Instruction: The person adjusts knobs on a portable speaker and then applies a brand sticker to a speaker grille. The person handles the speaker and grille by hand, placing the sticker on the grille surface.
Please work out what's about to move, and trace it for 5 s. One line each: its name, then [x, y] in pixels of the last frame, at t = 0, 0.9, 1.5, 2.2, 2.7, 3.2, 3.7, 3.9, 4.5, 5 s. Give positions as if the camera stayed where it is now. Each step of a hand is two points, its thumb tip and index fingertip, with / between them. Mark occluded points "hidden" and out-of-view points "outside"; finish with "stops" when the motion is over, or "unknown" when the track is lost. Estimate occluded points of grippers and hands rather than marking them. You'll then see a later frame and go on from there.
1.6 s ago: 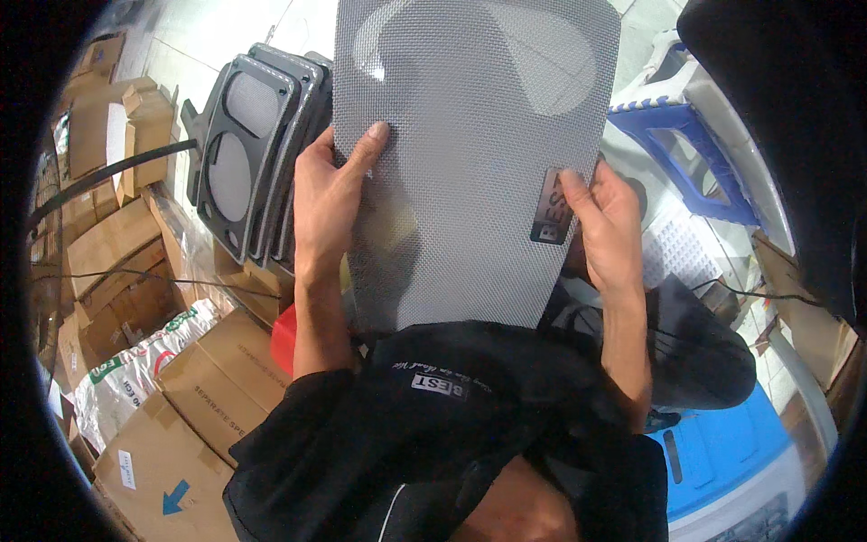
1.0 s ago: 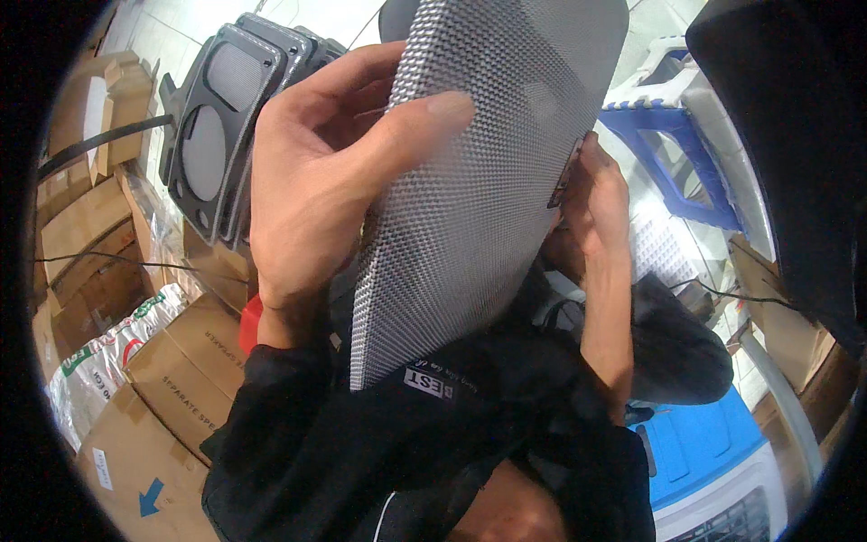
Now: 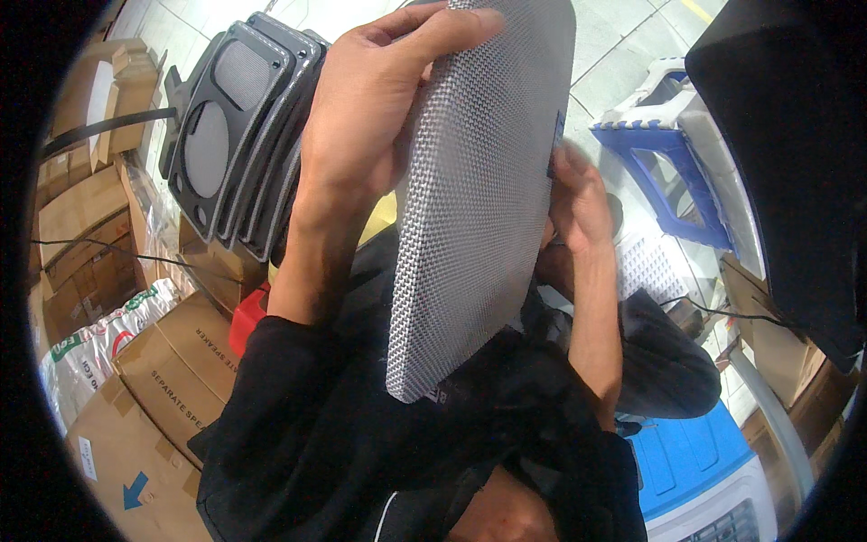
grey mesh speaker grille with BEST badge: [485, 169] [511, 146] [504, 129] [499, 106] [487, 194] [505, 293] stops
grey mesh speaker grille with BEST badge: [221, 115] [221, 115] [220, 121] [114, 83] outside outside outside outside [525, 1] [429, 90]
left hand: [461, 22]/[484, 32] [480, 55]/[470, 56] [258, 144]/[238, 147] unknown
right hand: [559, 151]/[540, 138] [573, 162]/[559, 144] [580, 165]/[570, 143] [575, 176]/[583, 148] [559, 174]/[557, 156] [626, 174]/[613, 125] [570, 161]/[570, 147] [572, 161]/[571, 148] [578, 146]/[564, 136] [589, 131]/[572, 132]

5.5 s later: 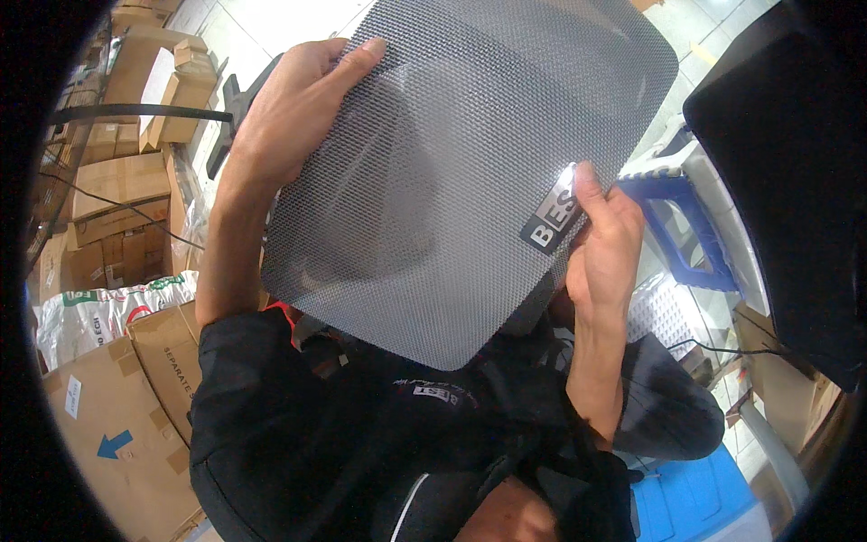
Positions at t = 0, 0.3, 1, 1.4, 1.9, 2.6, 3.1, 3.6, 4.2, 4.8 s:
grey mesh speaker grille with BEST badge: [461, 152] [454, 148] [449, 145] [459, 140] [486, 133] [487, 134] [495, 133] [488, 128] [480, 135] [481, 140]
left hand: [369, 44]/[372, 76] [364, 44]/[359, 78] [378, 39]/[346, 74] [378, 38]/[357, 66] [380, 49]/[352, 71] [348, 68]/[329, 99] [349, 74]/[347, 104] [341, 82]/[328, 115] [339, 76]/[355, 98] [340, 75]/[357, 101]
right hand: [592, 169]/[578, 179] [521, 206]/[559, 171] [516, 225]/[554, 202] [516, 226]/[556, 197] [581, 202]/[571, 209] [564, 197]/[560, 212] [571, 201]/[557, 212] [570, 196]/[570, 238] [583, 202]/[569, 235] [557, 215]/[557, 214]

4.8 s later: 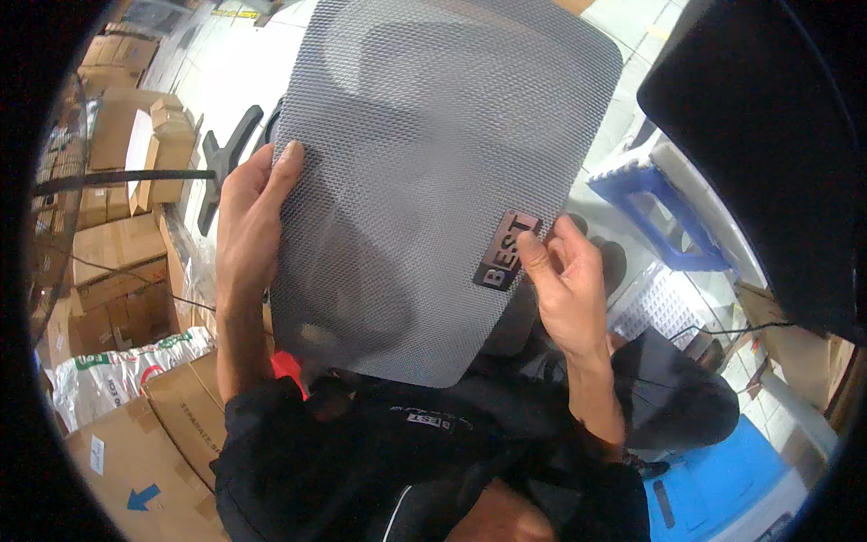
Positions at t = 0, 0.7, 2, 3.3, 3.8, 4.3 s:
grey mesh speaker grille with BEST badge: [509, 329] [509, 329] hidden hidden hidden [464, 187]
grey mesh speaker grille with BEST badge: [431, 179] [435, 181] [425, 231] [439, 208] [442, 208] [293, 189]
left hand: [290, 142]/[313, 160] [300, 149]/[316, 172] [299, 170]/[301, 181] [314, 166]/[331, 193] [318, 157]/[333, 180] [194, 175]/[206, 173]
right hand: [519, 237]/[521, 234] [495, 255]/[519, 218] [556, 288]/[558, 255] [548, 247]/[537, 233] [568, 243]/[536, 242] [554, 208]/[568, 202]

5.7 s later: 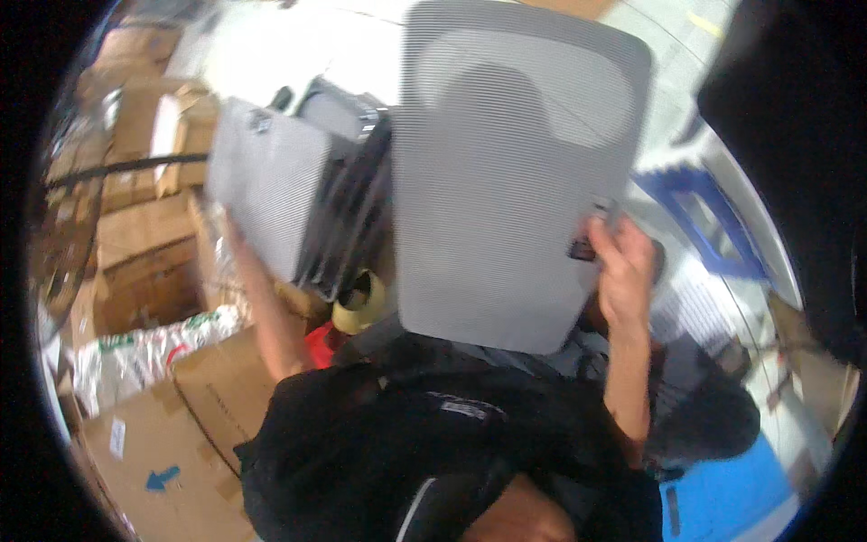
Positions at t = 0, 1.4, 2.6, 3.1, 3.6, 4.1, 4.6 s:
grey mesh speaker grille with BEST badge: [271, 183] [322, 194] stops
left hand: [238, 220]/[228, 204] [307, 144]/[311, 141] [423, 134]/[420, 150] [425, 131]/[421, 144] [422, 133]/[421, 146] [424, 136]/[416, 158] [429, 134]/[428, 147]
right hand: [595, 221]/[588, 210] [574, 205]/[578, 205] [574, 201]/[581, 207] [573, 200]/[582, 206] [577, 217]/[582, 204] [576, 215]/[582, 211] [589, 217]/[588, 200]

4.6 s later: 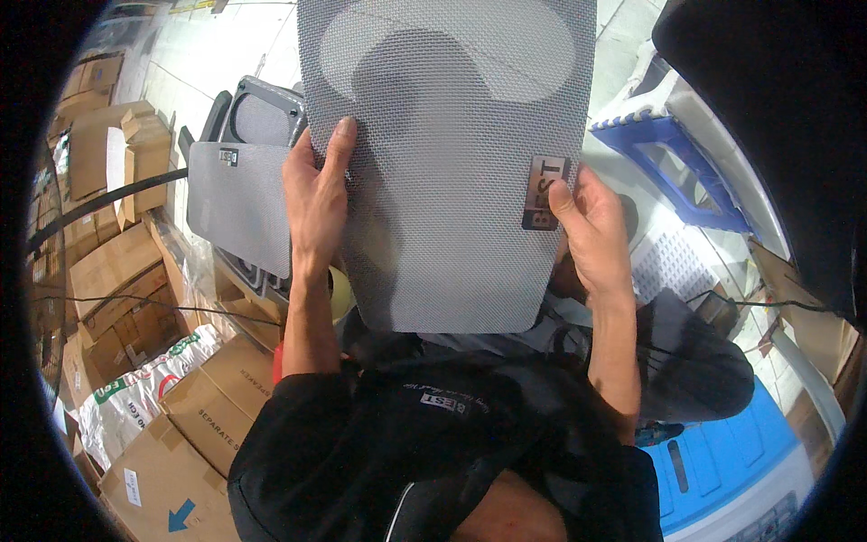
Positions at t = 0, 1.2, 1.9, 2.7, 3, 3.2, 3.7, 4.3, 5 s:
grey mesh speaker grille with BEST badge: [447, 156] [446, 157] [443, 153] [443, 141] [466, 147] [463, 145] [437, 144] [247, 141] [236, 179]
left hand: [347, 119]/[354, 132] [344, 118]/[348, 138] [340, 119]/[345, 138] [301, 126]/[303, 124] [297, 114]/[271, 100] [307, 125]/[265, 103] [310, 127]/[317, 138] [194, 213]/[211, 186] [184, 222]/[185, 240]
right hand: [542, 182]/[540, 162] [552, 160]/[537, 155] [551, 155]/[533, 157] [712, 491]/[727, 451] outside/[703, 537] outside [689, 534]/[735, 488] [719, 284]/[709, 238] [751, 394]/[784, 357]

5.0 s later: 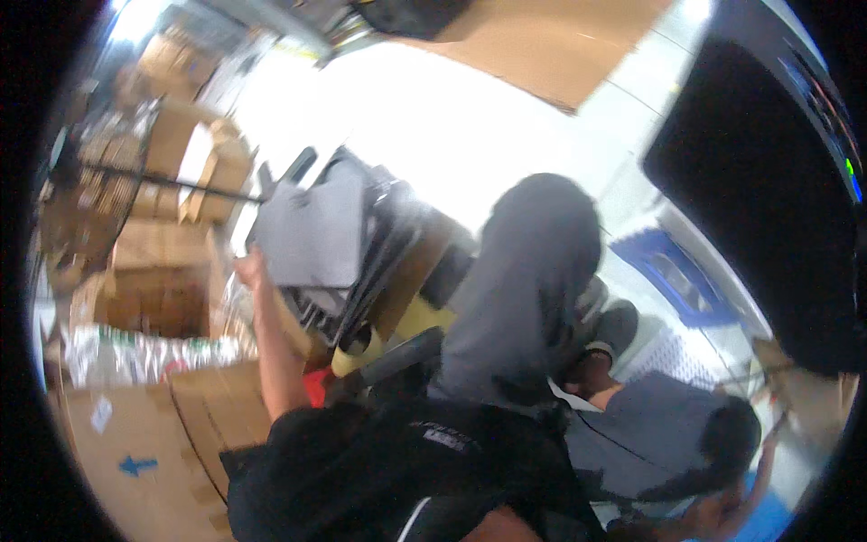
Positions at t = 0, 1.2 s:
left hand: [255, 239]/[249, 255] [436, 371]/[491, 347]
right hand: [722, 447]/[759, 414] [622, 413]/[620, 395]

